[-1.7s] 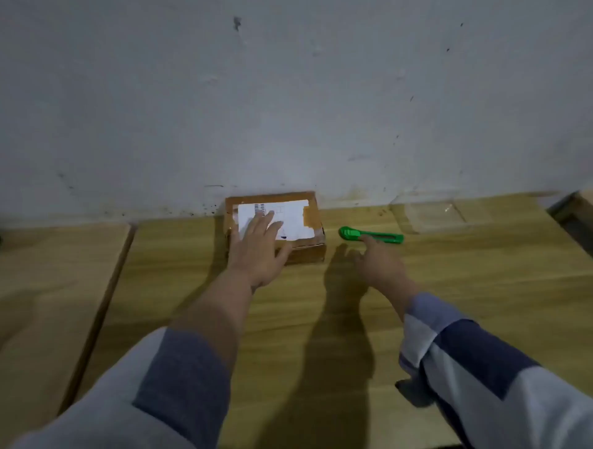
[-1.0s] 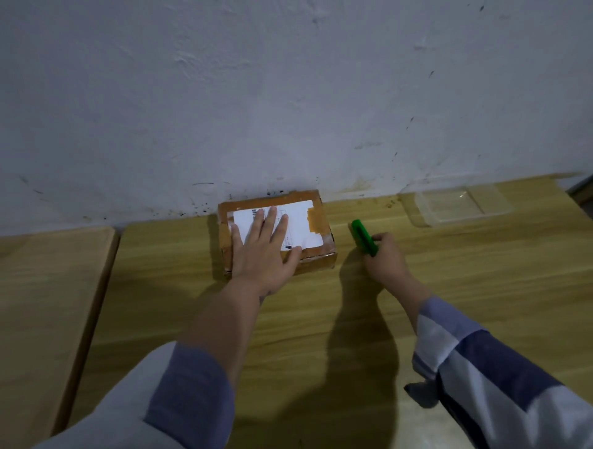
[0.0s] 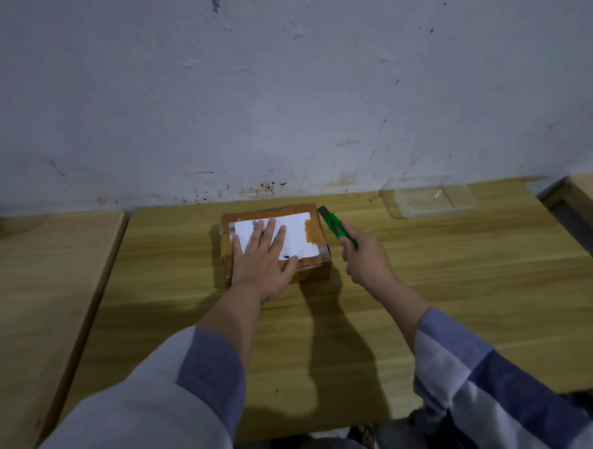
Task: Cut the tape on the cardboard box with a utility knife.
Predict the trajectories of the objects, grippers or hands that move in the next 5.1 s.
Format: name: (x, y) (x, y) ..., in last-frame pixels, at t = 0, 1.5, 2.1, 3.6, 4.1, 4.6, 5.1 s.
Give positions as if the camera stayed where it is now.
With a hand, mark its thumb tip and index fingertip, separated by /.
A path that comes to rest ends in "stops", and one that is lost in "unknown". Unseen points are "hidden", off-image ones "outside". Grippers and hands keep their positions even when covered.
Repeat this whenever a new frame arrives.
brown cardboard box: (275, 243) (270, 245) (269, 251) (305, 249) stops
green utility knife: (343, 234) (331, 266) (337, 269) (345, 242) (338, 232) (348, 254) (352, 258)
left hand: (296, 252)/(283, 221) (291, 253)/(277, 223) (296, 256)/(277, 229) (322, 246)/(306, 217) stops
right hand: (343, 236)/(342, 215) (341, 279)/(332, 242) (316, 269)/(345, 246) (347, 250)/(348, 219) (353, 250)/(344, 214) (366, 275)/(355, 235) (359, 283)/(352, 237)

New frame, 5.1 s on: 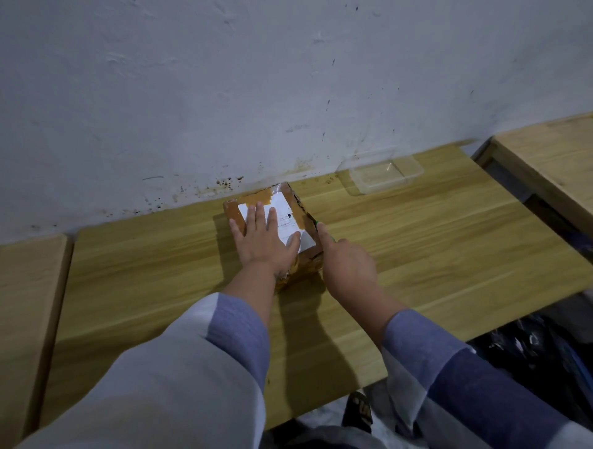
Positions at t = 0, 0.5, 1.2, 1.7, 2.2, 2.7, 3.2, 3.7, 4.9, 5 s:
brown cardboard box: (275, 234) (278, 234) (278, 234) (283, 236) (288, 219) (289, 218) (288, 219) (288, 217) (286, 226) (285, 226)
green utility knife: (326, 233) (331, 236) (342, 250) (347, 221) (361, 234) (353, 238) (347, 243) (350, 241) (342, 228) (344, 237)
left hand: (297, 229)/(271, 205) (296, 229)/(271, 205) (295, 229)/(270, 205) (315, 260)/(295, 221) (334, 242)/(301, 208) (333, 239)/(300, 208) (327, 233)/(309, 209) (331, 231)/(334, 208) (323, 243)/(329, 210) (329, 231)/(330, 210)
right hand: (336, 257)/(323, 214) (347, 255)/(332, 217) (334, 253)/(338, 221) (335, 228)/(353, 198) (358, 237)/(362, 213) (354, 241)/(358, 218) (346, 255)/(352, 223) (349, 244)/(352, 220) (343, 246)/(349, 215) (348, 253)/(350, 218)

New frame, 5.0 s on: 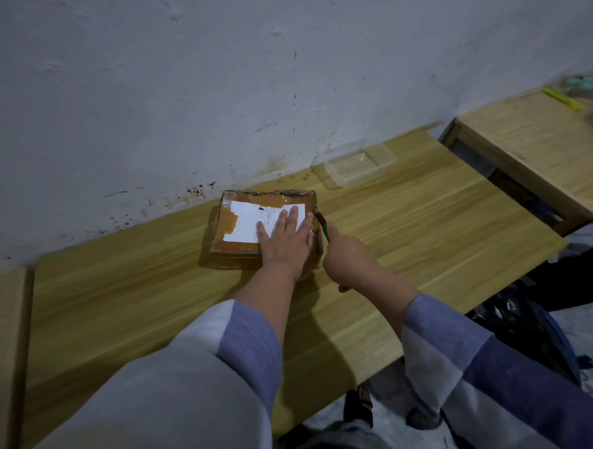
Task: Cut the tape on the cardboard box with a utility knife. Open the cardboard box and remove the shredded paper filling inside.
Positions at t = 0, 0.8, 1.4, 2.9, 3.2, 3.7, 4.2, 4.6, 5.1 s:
green utility knife: (326, 234) (333, 251) (336, 264) (333, 254) (343, 268) (374, 253) (370, 242) (345, 219) (339, 211)
left hand: (310, 230)/(308, 207) (311, 232)/(308, 211) (311, 233)/(307, 212) (313, 234)/(309, 213) (314, 235)/(311, 215) (313, 236)/(310, 215) (314, 238)/(311, 217) stops
right hand: (332, 250)/(329, 214) (334, 261)/(327, 224) (341, 281)/(334, 239) (337, 267)/(329, 232) (346, 275)/(332, 243) (371, 248)/(362, 237) (366, 239)/(368, 228) (342, 217)/(344, 210) (315, 183)/(309, 183)

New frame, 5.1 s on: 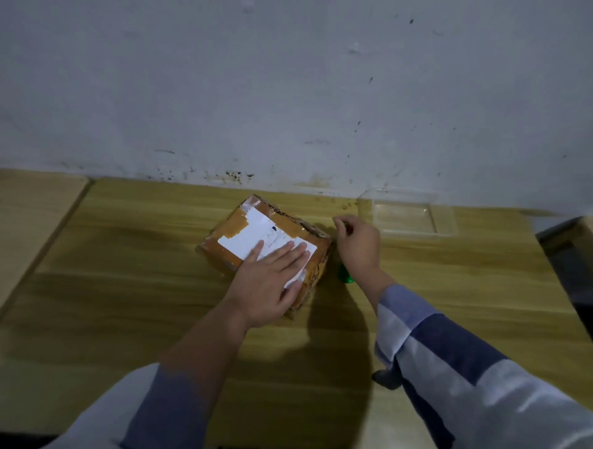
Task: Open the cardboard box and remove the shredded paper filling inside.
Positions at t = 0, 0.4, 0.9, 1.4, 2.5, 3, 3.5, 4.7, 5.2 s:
brown cardboard box: (267, 250) (270, 250) (228, 249) (221, 247) (212, 249) (206, 261) (212, 244) (240, 263) (232, 259)
green utility knife: (346, 261) (353, 247) stops
bundle of white shredded paper: hidden hidden hidden hidden hidden (172, 261) (172, 261) (172, 261) (196, 269)
left hand: (299, 278)/(308, 250) (291, 270)/(295, 242) (226, 255)/(220, 225) (216, 258)/(218, 226) (209, 263)/(198, 223) (172, 246)/(171, 221) (153, 211)/(149, 211) (193, 213)/(197, 203) (222, 272)/(222, 219)
right hand: (340, 220)/(337, 217) (311, 225)/(308, 223) (239, 272)/(256, 268) (263, 237)/(253, 227) (236, 259)/(242, 259) (221, 228)/(225, 221) (249, 191)/(257, 167) (291, 211)/(288, 207) (240, 271)/(239, 236)

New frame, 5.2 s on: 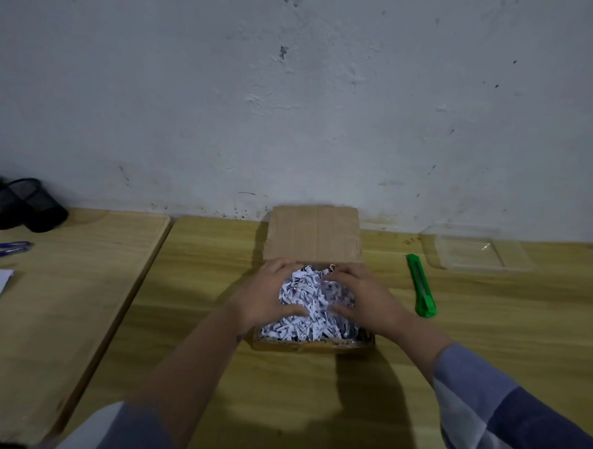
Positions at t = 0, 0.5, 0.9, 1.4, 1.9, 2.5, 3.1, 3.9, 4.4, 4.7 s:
bundle of white shredded paper: (311, 305) (315, 306) (311, 307) (324, 287) (503, 320) (534, 352) (518, 348) stops
small bunch of white paper scraps: hidden hidden hidden hidden (326, 297) (326, 297) (326, 297) (320, 302) (295, 306) (286, 307)
left hand: (311, 309)/(304, 257) (291, 332)/(306, 268) (292, 328)/(304, 275) (307, 285)/(328, 253) (456, 317)/(482, 275) (504, 372)/(517, 304) (443, 320)/(434, 288) (282, 288)/(272, 258) (269, 296)/(264, 255) (267, 303)/(263, 256)
right hand: (326, 307)/(321, 274) (331, 317)/(319, 272) (321, 312)/(312, 276) (336, 283)/(324, 260) (503, 323)/(489, 294) (551, 382)/(529, 309) (484, 317)/(460, 287) (333, 322)/(323, 288) (318, 321)/(318, 291) (306, 312)/(297, 300)

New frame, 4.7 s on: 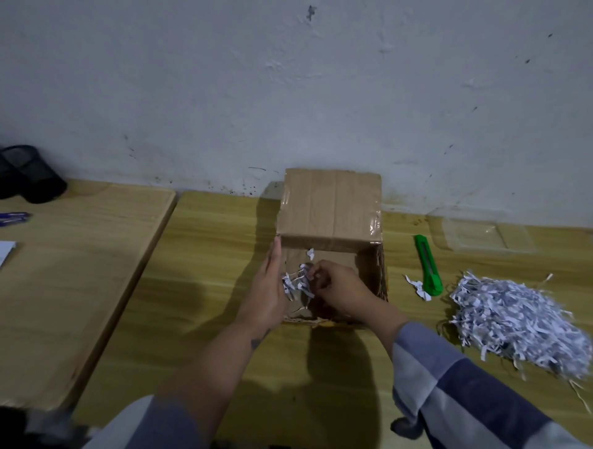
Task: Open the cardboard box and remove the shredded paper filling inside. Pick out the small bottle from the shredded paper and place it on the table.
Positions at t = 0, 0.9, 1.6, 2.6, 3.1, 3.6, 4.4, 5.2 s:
bundle of white shredded paper: (519, 324) (519, 324) (519, 324) (519, 324) (501, 317) (493, 316) (500, 321) (519, 329)
small bunch of white paper scraps: (298, 283) (300, 305) (420, 294) (422, 300) hidden hidden hidden hidden
small mint-green bottle: hidden hidden hidden hidden hidden (535, 330) (499, 328) (589, 274)
left hand: (281, 279)/(278, 231) (282, 273)/(278, 234) (280, 271)/(280, 235) (328, 257)/(312, 224) (500, 297)/(506, 286) (498, 330)/(488, 318) (496, 334)/(480, 305) (547, 315)/(543, 306)
right hand: (319, 288)/(309, 276) (307, 295)/(295, 289) (429, 294)/(427, 280) (447, 292)/(440, 287) (544, 319)/(535, 314) (577, 343)/(574, 335) (506, 335)/(500, 316) outside/(592, 255)

